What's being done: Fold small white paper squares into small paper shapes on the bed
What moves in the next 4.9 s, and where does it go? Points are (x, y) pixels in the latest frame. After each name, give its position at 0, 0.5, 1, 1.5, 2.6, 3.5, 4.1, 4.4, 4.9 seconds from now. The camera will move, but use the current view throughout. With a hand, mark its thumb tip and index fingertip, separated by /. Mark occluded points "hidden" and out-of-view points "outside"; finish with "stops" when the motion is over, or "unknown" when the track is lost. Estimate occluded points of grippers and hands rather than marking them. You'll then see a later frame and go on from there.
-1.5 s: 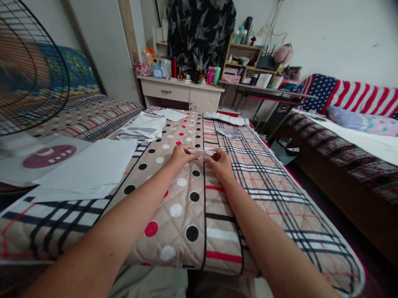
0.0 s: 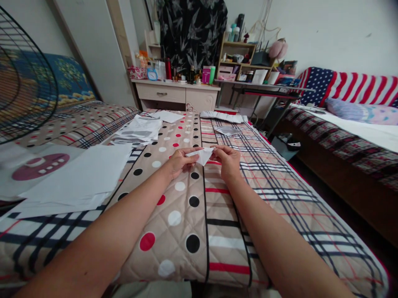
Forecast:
small folded white paper: (203, 155) (203, 152) (203, 153) (198, 165) (194, 160) (199, 149) (199, 151) (194, 163) (197, 147)
left hand: (202, 157)/(203, 149) (199, 152)/(200, 148) (201, 155)/(202, 151) (197, 166)/(201, 163) (191, 145)/(189, 156) (201, 150)/(198, 153) (204, 153)/(200, 155) (198, 149)/(193, 158) (195, 136)/(196, 149)
right hand: (214, 149)/(212, 148) (214, 146)/(210, 146) (213, 147)/(212, 149) (202, 165)/(203, 167) (197, 159)/(202, 166) (208, 146)/(205, 152) (201, 157)/(205, 161) (195, 162)/(198, 166) (198, 150)/(202, 155)

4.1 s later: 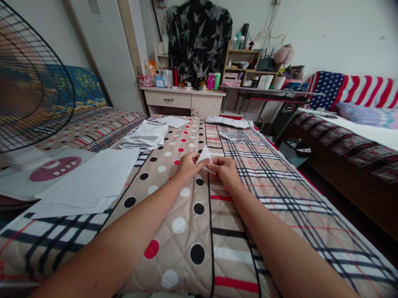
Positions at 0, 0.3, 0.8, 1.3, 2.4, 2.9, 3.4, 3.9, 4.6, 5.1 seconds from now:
small folded white paper: (205, 156) (199, 169) (202, 152) (207, 140) (213, 148) (210, 143) (209, 147) (211, 142) stops
left hand: (209, 159)/(205, 161) (204, 155)/(198, 164) (200, 141)/(201, 154) (202, 137)/(203, 144) (208, 152)/(213, 146) (213, 150)/(206, 150) (212, 145)/(211, 146) (209, 140)/(208, 139) (211, 141)/(210, 141) (212, 144)/(213, 146)
right hand: (206, 163)/(210, 166) (200, 168)/(203, 172) (204, 155)/(207, 161) (206, 144)/(207, 148) (214, 146)/(218, 152) (215, 140)/(215, 150) (211, 142)/(211, 144) (210, 141)/(210, 142) (211, 140)/(211, 139) (212, 141)/(215, 142)

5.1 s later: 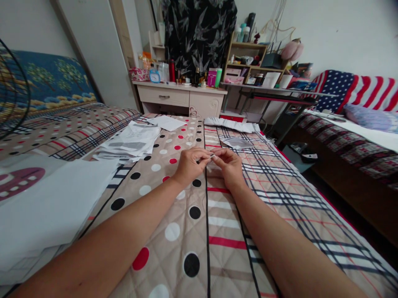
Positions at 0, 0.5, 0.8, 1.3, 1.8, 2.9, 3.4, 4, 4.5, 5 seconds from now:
small folded white paper: (211, 158) (211, 167) (209, 165) (205, 167) (208, 161) (207, 156) (206, 159) (205, 168) (206, 161) (206, 159)
left hand: (212, 158)/(213, 161) (210, 159)/(214, 164) (215, 155)/(212, 153) (212, 153)/(210, 156) (217, 156)/(212, 157) (215, 156)/(210, 159) (203, 146)/(198, 161) (209, 151)/(204, 165) (204, 153)/(205, 160) (204, 152)/(202, 161)
right hand: (212, 155)/(216, 156) (211, 158)/(214, 161) (213, 156)/(215, 159) (210, 157)/(212, 160) (214, 154)/(216, 158) (209, 156)/(213, 161) (199, 161)/(199, 164) (209, 155)/(210, 170) (211, 157)/(209, 162) (214, 154)/(214, 165)

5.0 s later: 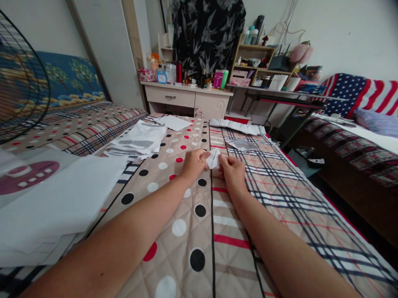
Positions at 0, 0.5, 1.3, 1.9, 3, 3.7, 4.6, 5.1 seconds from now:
white paper boat: (243, 145) (243, 145) (243, 145) (233, 147) (218, 156) (219, 155) (218, 155) (250, 151)
left hand: (210, 152)/(208, 162) (209, 154)/(210, 157) (200, 150)/(202, 151) (206, 153)/(204, 143) (208, 156)/(210, 152) (212, 155)/(214, 145) (211, 152)/(211, 142) (212, 149)/(219, 146)
right hand: (220, 155)/(220, 166) (218, 157)/(218, 157) (259, 150)/(265, 144) (248, 152)/(246, 153) (226, 155)/(227, 154) (224, 153)/(229, 161) (227, 156)/(224, 153) (232, 154)/(234, 159)

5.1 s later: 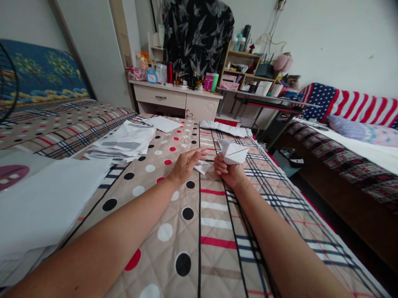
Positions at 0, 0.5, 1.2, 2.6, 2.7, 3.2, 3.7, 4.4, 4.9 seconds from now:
white paper boat: (235, 153) (264, 152) (241, 146) (228, 144) (228, 145) (225, 144) (232, 147) stops
left hand: (199, 151)/(207, 148) (196, 149)/(203, 150) (194, 152)/(197, 148) (193, 154)/(197, 152) (193, 154)/(198, 152) (193, 155)/(197, 152) (192, 156)/(196, 152) (201, 157)/(199, 160) (209, 164)/(201, 167)
right hand: (219, 155)/(222, 161) (246, 154)/(250, 158) (242, 149)/(245, 153) (235, 148)/(232, 140) (234, 149)/(230, 141) (231, 146)/(228, 146) (202, 166)/(207, 156) (202, 159)/(203, 164) (210, 154)/(213, 162)

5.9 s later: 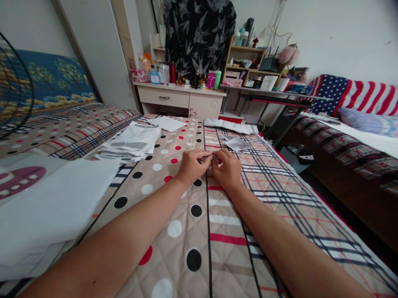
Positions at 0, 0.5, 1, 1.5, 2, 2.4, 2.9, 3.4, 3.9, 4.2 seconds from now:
left hand: (212, 157)/(215, 154) (206, 158)/(208, 154) (205, 157)/(206, 154) (207, 157)/(208, 153) (202, 163)/(207, 159) (199, 160)/(202, 160) (201, 161)/(202, 161) (204, 165)/(205, 165) (207, 166)/(206, 165) (204, 166)/(203, 164)
right hand: (214, 158)/(210, 155) (211, 160)/(205, 155) (210, 160)/(206, 156) (209, 159)/(209, 157) (223, 160)/(216, 157) (225, 159)/(219, 158) (214, 166)/(210, 162) (213, 162)/(212, 164) (216, 165)/(214, 157) (218, 165)/(214, 161)

